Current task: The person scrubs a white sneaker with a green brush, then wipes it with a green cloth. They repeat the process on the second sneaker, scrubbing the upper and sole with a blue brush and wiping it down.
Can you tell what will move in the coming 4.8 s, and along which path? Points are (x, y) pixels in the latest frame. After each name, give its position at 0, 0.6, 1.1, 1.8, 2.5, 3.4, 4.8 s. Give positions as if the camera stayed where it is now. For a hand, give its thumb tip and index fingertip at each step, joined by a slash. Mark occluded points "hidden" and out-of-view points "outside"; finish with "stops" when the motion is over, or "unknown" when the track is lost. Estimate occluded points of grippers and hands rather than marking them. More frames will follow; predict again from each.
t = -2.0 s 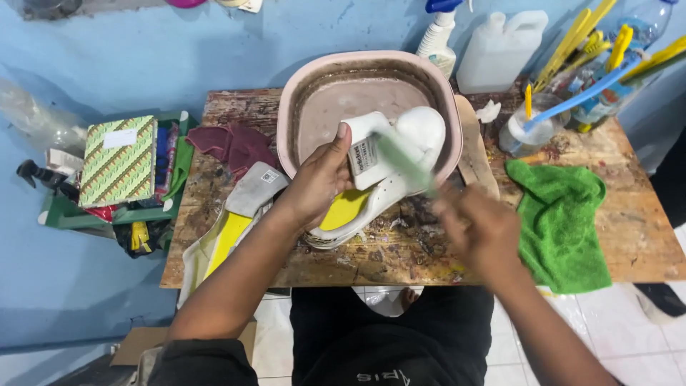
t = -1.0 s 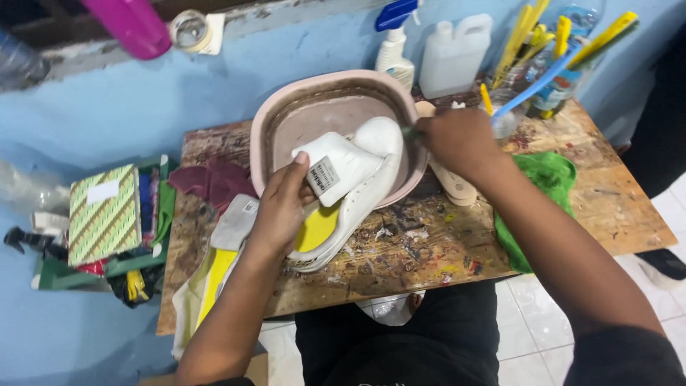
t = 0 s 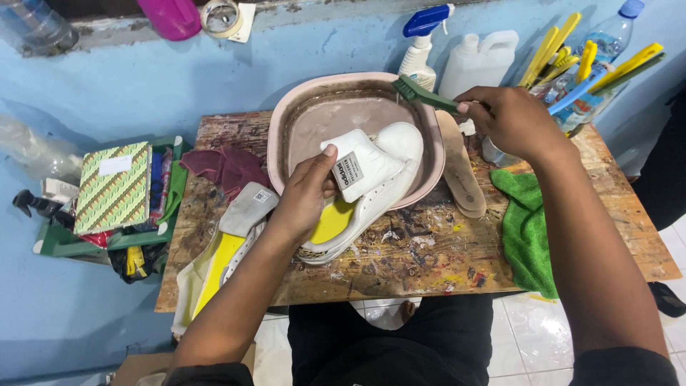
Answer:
green scrubbing brush: (431, 100) (444, 86) (481, 96) (539, 121) (548, 117) (576, 121) (504, 119)
left hand: (330, 151)/(350, 166) (331, 149)/(351, 168) (329, 146)/(346, 168) (330, 149)/(349, 163) (328, 148)/(350, 161) (333, 147)/(352, 145) (334, 144)/(354, 142)
right hand: (462, 105)/(458, 107) (474, 108)/(471, 94) (521, 103)/(512, 106) (547, 110)/(569, 81) (582, 114)/(583, 96) (610, 133)/(601, 138) (539, 165)/(534, 148)

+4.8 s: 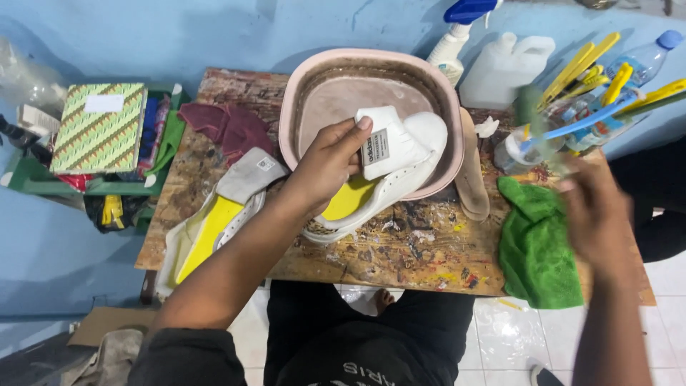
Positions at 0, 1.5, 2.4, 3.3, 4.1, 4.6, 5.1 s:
white sneaker with yellow lining: (379, 175) (384, 164) (393, 161) (394, 173) (401, 179) (407, 178) (407, 181)
green scrubbing brush: (538, 129) (391, 186) (393, 172) (392, 197) (447, 167) (447, 170) (456, 172)
left hand: (368, 123)/(385, 125) (355, 113)/(375, 120) (356, 110)/(381, 120) (362, 123)/(381, 129) (376, 162)/(379, 174) (379, 169)/(384, 180) (378, 175)/(401, 173)
right hand: (565, 181)/(562, 163) (419, 240)/(414, 210) (423, 227)/(418, 206) (428, 240)/(417, 220) (462, 218)/(460, 192) (487, 223)/(475, 204) (496, 219)/(484, 187)

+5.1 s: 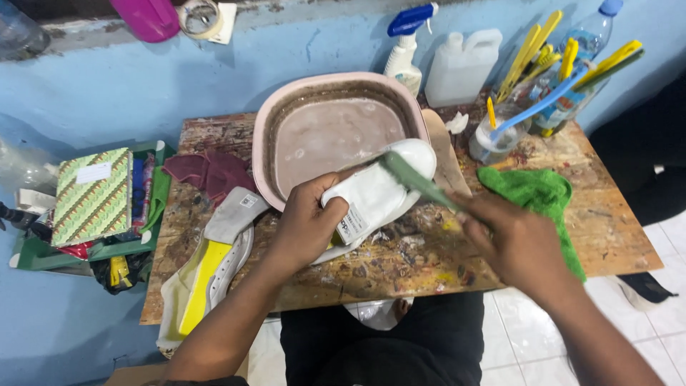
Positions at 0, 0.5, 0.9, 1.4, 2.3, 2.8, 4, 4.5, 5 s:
white sneaker with yellow lining: (370, 202) (368, 202) (372, 210) (372, 210) (369, 218) (369, 218) (383, 212) stops
green scrubbing brush: (420, 183) (415, 182) (416, 195) (431, 206) (406, 246) (418, 252) (351, 265) (347, 258) (346, 247)
left hand: (340, 202)/(364, 195) (343, 199)/(363, 191) (342, 209)/(372, 179) (352, 187)/(337, 199) (357, 173)/(333, 172) (330, 262)/(315, 214) (353, 264)/(323, 209) (354, 263)/(327, 204) (358, 263)/(330, 205)
right hand: (466, 222)/(449, 193) (452, 222)/(440, 192) (466, 237)/(447, 211) (469, 249)/(458, 221) (425, 281)/(426, 262) (432, 281)/(435, 260) (383, 297)/(374, 273) (381, 294)/(371, 268) (383, 284)/(373, 261)

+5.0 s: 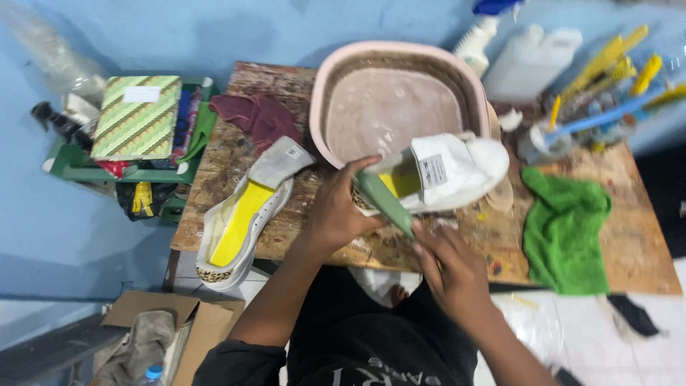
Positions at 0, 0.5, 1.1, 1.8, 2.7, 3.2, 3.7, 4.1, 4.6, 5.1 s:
white sneaker with yellow lining: (430, 177) (435, 180) (426, 214) (448, 211) (486, 206) (466, 200) (465, 210) (442, 219) (422, 229) (396, 235)
green scrubbing brush: (388, 206) (401, 220) (453, 249) (452, 239) (479, 201) (468, 245) (490, 223) (437, 242) (457, 217) (399, 219)
left hand: (395, 224)/(379, 161) (401, 225)/(386, 163) (396, 248)/(401, 172) (355, 184)/(384, 156) (477, 237)/(455, 153) (455, 210)/(431, 155) (445, 224)/(436, 169) (391, 217)/(410, 171) (371, 201)/(401, 177) (334, 215)/(374, 191)
right hand: (417, 248)/(415, 223) (430, 267)/(428, 236) (467, 286)/(469, 263) (451, 279)/(459, 260) (482, 255)/(498, 231) (480, 291)/(489, 266) (516, 274)/(522, 245) (496, 278)/(485, 244) (493, 239)/(485, 217) (442, 222)/(424, 208)

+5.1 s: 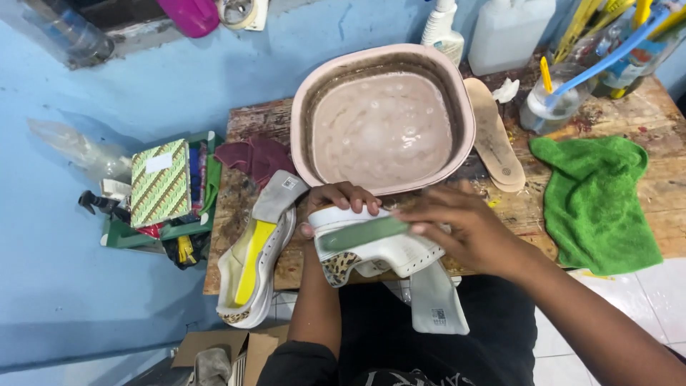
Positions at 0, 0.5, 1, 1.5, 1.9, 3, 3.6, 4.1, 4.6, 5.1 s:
white sneaker with yellow lining: (377, 244) (368, 236) (368, 238) (368, 236) (369, 236) (369, 244) (367, 249) (360, 251) (358, 250) (357, 245)
green scrubbing brush: (367, 232) (441, 222) (413, 236) (443, 243) (416, 252) (421, 233) (407, 230) (392, 232) (409, 228) (422, 225)
left hand: (314, 239)/(345, 208) (297, 236)/(328, 209) (296, 231)/(325, 205) (293, 228)/(322, 208) (300, 225)/(325, 204) (299, 259)/(321, 229) (304, 252)/(329, 231) (299, 247)/(326, 224) (302, 246)/(331, 222) (308, 232)/(338, 216)
right hand: (412, 225)/(388, 216) (474, 226)/(458, 220) (454, 240)/(436, 227) (476, 252)/(465, 243) (449, 254)/(437, 244) (451, 247)/(446, 242) (439, 230)/(422, 220) (427, 233)/(408, 220) (443, 233)/(425, 222) (457, 237)/(440, 212)

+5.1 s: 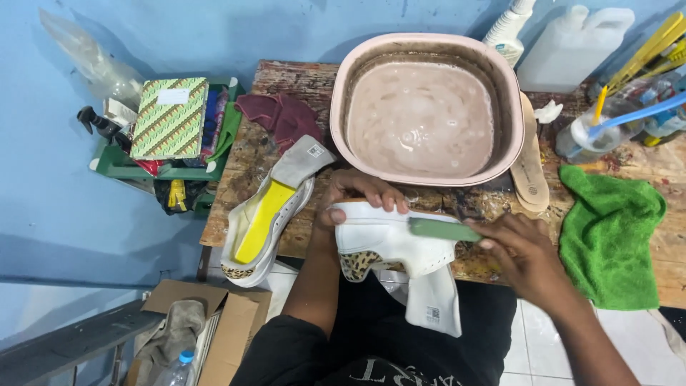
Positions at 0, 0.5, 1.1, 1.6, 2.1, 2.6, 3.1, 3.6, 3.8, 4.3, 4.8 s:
white sneaker with yellow lining: (396, 239) (398, 236) (372, 217) (369, 216) (377, 211) (375, 209) (391, 205) (381, 204) (384, 203) stops
green scrubbing brush: (448, 231) (425, 226) (480, 235) (482, 233) (448, 256) (468, 230) (468, 234) (530, 199) (548, 171) (510, 147) (477, 125)
left hand: (346, 214)/(380, 204) (343, 212)/(381, 198) (292, 198)/(315, 180) (291, 187)/(316, 169) (303, 170)/(325, 160) (298, 172)/(320, 162) (312, 189)/(333, 176) (305, 196)/(321, 182) (305, 198)/(321, 184) (305, 201)/(319, 186) (308, 204)/(325, 185)
right hand: (482, 250)/(471, 222) (463, 236)/(446, 218) (512, 255)/(503, 240) (507, 255)/(500, 240) (471, 283)/(469, 273) (493, 257)/(485, 242) (488, 263)/(487, 252) (543, 223)/(541, 214) (550, 200)/(557, 188) (493, 138)/(491, 142) (517, 113)/(509, 123)

